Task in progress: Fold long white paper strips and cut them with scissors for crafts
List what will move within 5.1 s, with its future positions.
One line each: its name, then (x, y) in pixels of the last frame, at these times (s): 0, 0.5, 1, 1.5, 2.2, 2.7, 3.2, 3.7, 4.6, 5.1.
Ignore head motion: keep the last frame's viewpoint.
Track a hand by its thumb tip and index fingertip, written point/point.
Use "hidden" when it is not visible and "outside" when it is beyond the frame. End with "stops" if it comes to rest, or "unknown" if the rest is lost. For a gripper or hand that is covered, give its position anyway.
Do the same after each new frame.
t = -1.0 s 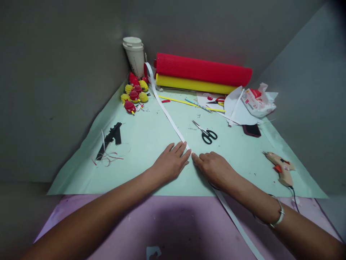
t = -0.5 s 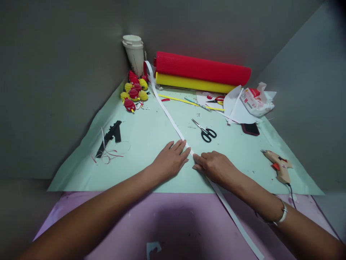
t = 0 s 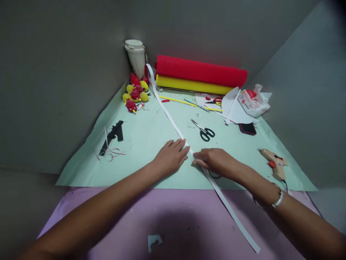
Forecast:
black-handled scissors: (203, 131) (203, 131) (203, 131) (203, 131) (203, 131) (203, 131) (202, 130) (212, 144) (205, 150) (204, 150)
thin roll of white tape: (215, 174) (216, 169) (217, 169) (212, 169) (207, 171) (205, 169) (180, 154) (175, 148) stops
left hand: (187, 158)/(189, 149) (189, 154)/(193, 152) (199, 159)/(201, 159) (200, 161)/(199, 157) (197, 160)/(199, 160) (196, 160)/(199, 161) (193, 146)/(192, 149) (189, 141)/(188, 145) stops
right hand: (195, 162)/(198, 163) (204, 154)/(195, 150) (217, 163)/(198, 154) (211, 159)/(198, 154) (206, 156)/(195, 148) (199, 151)/(194, 144) (206, 136)/(204, 132) (218, 153)/(211, 142) (212, 155)/(203, 150) (213, 152)/(203, 150)

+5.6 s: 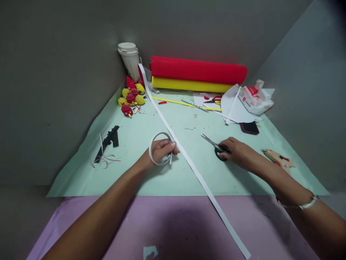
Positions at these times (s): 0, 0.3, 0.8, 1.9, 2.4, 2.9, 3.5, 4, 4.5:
thin roll of white tape: (161, 148) (152, 143) (152, 143) (152, 144) (153, 143) (161, 151) (186, 173) (191, 164) (190, 166)
long white paper strip: (184, 154) (184, 153) (184, 154) (179, 148) (183, 152) stops
left hand: (178, 143)/(177, 151) (168, 137)/(169, 145) (166, 136)/(167, 143) (166, 137)/(167, 144) (166, 136)/(167, 143) (170, 142)/(171, 147) (183, 170)/(187, 150) (178, 155)/(178, 161) (178, 158)/(176, 161)
right hand: (222, 153)/(219, 147) (197, 164)/(189, 158) (195, 161)/(188, 159) (184, 144)/(178, 134) unknown

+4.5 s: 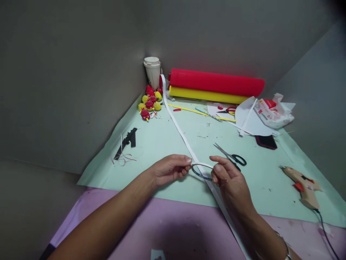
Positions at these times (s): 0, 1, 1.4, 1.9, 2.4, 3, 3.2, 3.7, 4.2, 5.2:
thin roll of white tape: (204, 171) (213, 173) (210, 182) hidden hidden hidden hidden hidden hidden (211, 172)
left hand: (193, 163)/(190, 164) (191, 144)/(187, 146) (187, 141)/(184, 143) (189, 141)/(186, 142) (191, 141)/(188, 143) (189, 142)/(187, 143) (189, 142)/(187, 144) (190, 142)/(187, 144) (190, 147)/(187, 146) (189, 150)/(188, 145)
right hand: (215, 166)/(210, 159) (217, 176)/(210, 166) (207, 173)/(200, 165) (205, 176)/(197, 166) (211, 176)/(202, 171) (208, 176)/(202, 174) (209, 176)/(203, 177) (210, 176)/(202, 173) (210, 177)/(203, 173) (214, 172)/(205, 167)

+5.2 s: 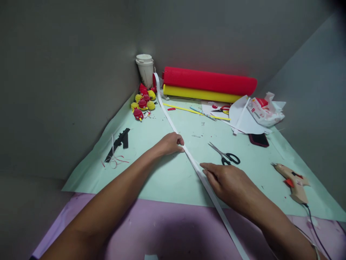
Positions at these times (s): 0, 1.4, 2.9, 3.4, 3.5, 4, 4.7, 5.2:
thin roll of white tape: (205, 173) (216, 140) (215, 143) (219, 146) (225, 156) hidden hidden hidden
left hand: (184, 151)/(183, 146) (188, 155)/(182, 144) (193, 158)/(195, 161) (190, 154)/(188, 155) (187, 148)/(184, 150) (183, 145)/(182, 146) stops
right hand: (208, 173)/(199, 168) (209, 127)/(202, 130) (213, 127)/(202, 123) (218, 133)/(205, 128) (222, 143)/(209, 139) (215, 180)/(204, 175) (204, 180)/(198, 176) (204, 177)/(199, 175)

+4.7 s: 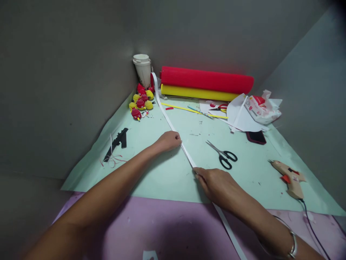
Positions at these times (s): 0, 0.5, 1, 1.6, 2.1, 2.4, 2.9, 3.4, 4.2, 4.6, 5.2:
left hand: (179, 142)/(179, 145) (179, 142)/(178, 144) (179, 142)/(178, 144) (179, 143)/(178, 144) (179, 142)/(179, 144) (179, 142)/(178, 144) (179, 142)/(177, 141) (181, 142)/(182, 145) (179, 146)/(184, 150) unknown

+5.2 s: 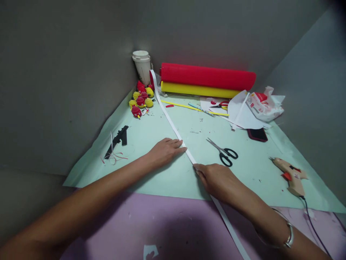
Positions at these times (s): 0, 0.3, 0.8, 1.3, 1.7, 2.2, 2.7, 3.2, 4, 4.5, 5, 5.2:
black-handled scissors: (223, 151) (223, 151) (223, 151) (223, 151) (223, 151) (223, 151) (223, 151) (223, 151) (221, 151) (220, 151) (216, 164) (211, 164)
thin roll of white tape: hidden hidden hidden hidden hidden hidden hidden (209, 176) (198, 163) (179, 154) (176, 151) (176, 151)
left hand: (176, 152)/(187, 150) (175, 153)/(187, 150) (175, 153)/(187, 151) (175, 154)/(188, 151) (175, 155)/(188, 152) (175, 157)/(190, 155) (175, 157)/(192, 159) (177, 156)/(190, 155) (193, 155)/(195, 155) (189, 148)/(190, 149) (187, 144)/(187, 146) (187, 145)/(188, 147)
right hand: (200, 172)/(197, 171) (201, 172)/(197, 172) (203, 173)/(197, 171) (202, 174)/(200, 176) (202, 174)/(200, 176) (202, 173)/(199, 175) (201, 173)/(200, 175) (208, 169)/(200, 162) (208, 146)/(205, 142) (228, 158)/(222, 148) (224, 172)/(214, 160) (220, 169)/(209, 159)

